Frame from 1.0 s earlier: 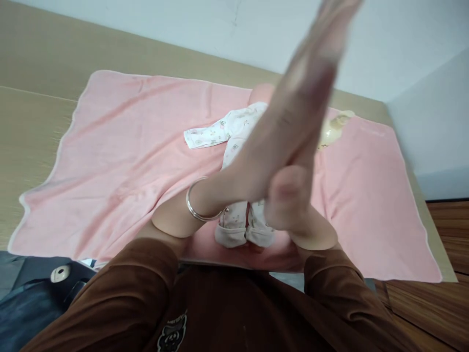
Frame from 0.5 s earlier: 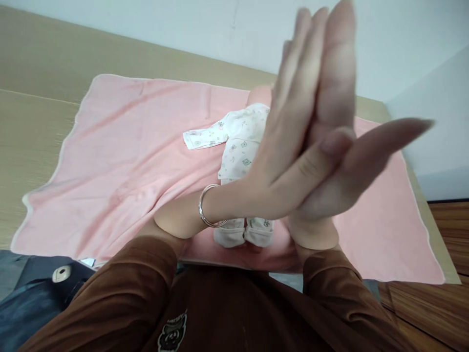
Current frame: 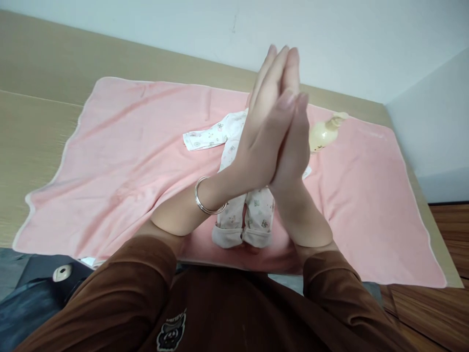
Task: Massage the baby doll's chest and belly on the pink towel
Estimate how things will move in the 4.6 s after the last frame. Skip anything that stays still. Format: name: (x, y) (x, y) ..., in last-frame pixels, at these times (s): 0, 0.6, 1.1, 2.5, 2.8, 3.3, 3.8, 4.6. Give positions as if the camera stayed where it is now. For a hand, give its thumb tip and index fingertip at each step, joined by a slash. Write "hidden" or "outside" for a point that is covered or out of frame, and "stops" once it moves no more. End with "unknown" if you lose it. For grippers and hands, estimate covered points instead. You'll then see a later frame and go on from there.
left hand: (274, 44)/(275, 29) (255, 113)/(261, 118) (250, 123)/(257, 116) (242, 121)/(251, 119) (240, 121)/(249, 119) (240, 121)/(249, 119) (240, 122)/(248, 118) (239, 120)/(245, 116)

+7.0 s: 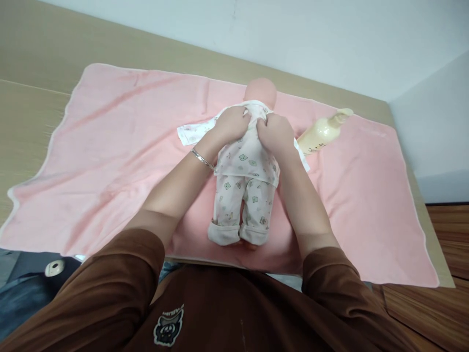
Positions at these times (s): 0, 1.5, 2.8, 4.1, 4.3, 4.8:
left hand: (247, 114)/(247, 124) (249, 112)/(251, 112) (246, 113)/(250, 119) (247, 125)/(252, 131) (242, 119)/(243, 124) (246, 132)/(249, 135)
right hand: (261, 120)/(260, 125) (263, 116)/(261, 116) (247, 128)/(252, 114) (256, 131)/(264, 114) (252, 135)/(257, 116) (266, 118)/(267, 115)

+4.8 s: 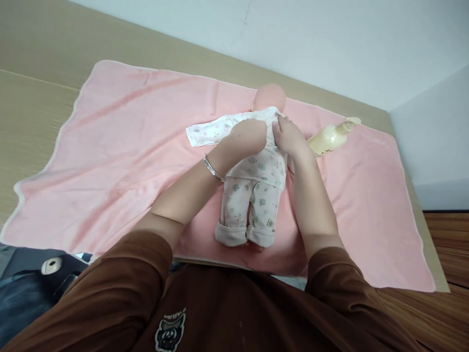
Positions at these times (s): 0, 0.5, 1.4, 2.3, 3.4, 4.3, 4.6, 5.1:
left hand: (256, 135)/(257, 138) (259, 119)/(258, 121) (257, 120)/(261, 124) (257, 117)/(258, 122) (261, 125)/(263, 126) (261, 126)/(258, 131) (257, 117)/(257, 125) (259, 131)/(261, 132)
right hand: (274, 122)/(274, 119) (269, 132)/(267, 127) (267, 134)/(265, 123) (266, 122)/(273, 110) (267, 120)/(271, 111) (268, 122)/(272, 118) (259, 134)/(265, 118) (267, 120)/(274, 118)

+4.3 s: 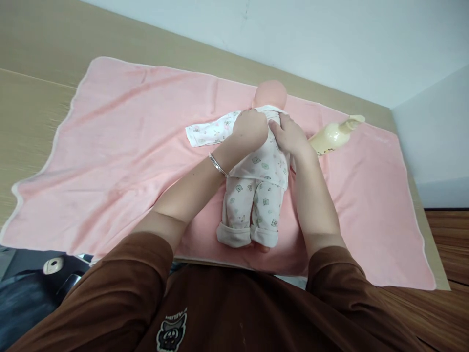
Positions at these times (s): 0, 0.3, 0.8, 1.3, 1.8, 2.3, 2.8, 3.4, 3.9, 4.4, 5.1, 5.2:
left hand: (262, 124)/(260, 130) (258, 115)/(259, 123) (261, 129)/(263, 131) (260, 112)/(259, 116) (262, 117)/(261, 123) (265, 129)/(269, 133) (258, 114)/(260, 117) (259, 113)/(260, 113) (259, 114)/(259, 113) (263, 126)/(262, 125) (260, 121)/(261, 121) (265, 129)/(265, 127)
right hand: (269, 120)/(273, 116) (260, 132)/(267, 116) (269, 118)/(275, 116) (260, 132)/(267, 115) (263, 125)/(270, 112) (273, 118)/(275, 114) (263, 127)/(265, 117) (267, 118)/(275, 105) (267, 118)/(274, 105) (267, 119)/(274, 106) (268, 122)/(266, 114) (269, 119)/(271, 114)

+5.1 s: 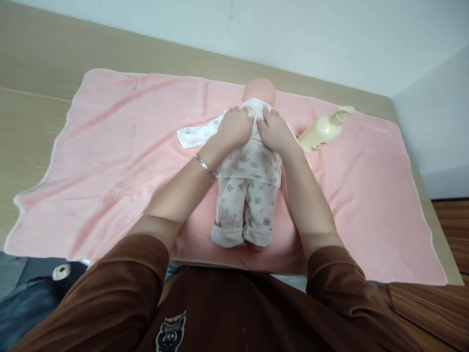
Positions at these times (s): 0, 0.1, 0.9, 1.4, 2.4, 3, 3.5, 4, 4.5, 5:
left hand: (250, 119)/(252, 119) (255, 127)/(256, 125) (252, 129)/(256, 125) (249, 118)/(255, 121) (247, 119)/(252, 119) (247, 115)/(252, 119) (253, 123)/(254, 118) (253, 125)/(254, 120) (246, 112)/(250, 117) (247, 113)/(251, 113)
right hand: (258, 119)/(257, 111) (260, 116)/(263, 111) (263, 119)/(264, 112) (255, 129)/(257, 115) (262, 125)/(257, 110) (255, 134)/(262, 114) (261, 122)/(268, 110) (262, 119)/(266, 109) (252, 130)/(260, 113) (257, 117)/(267, 91)

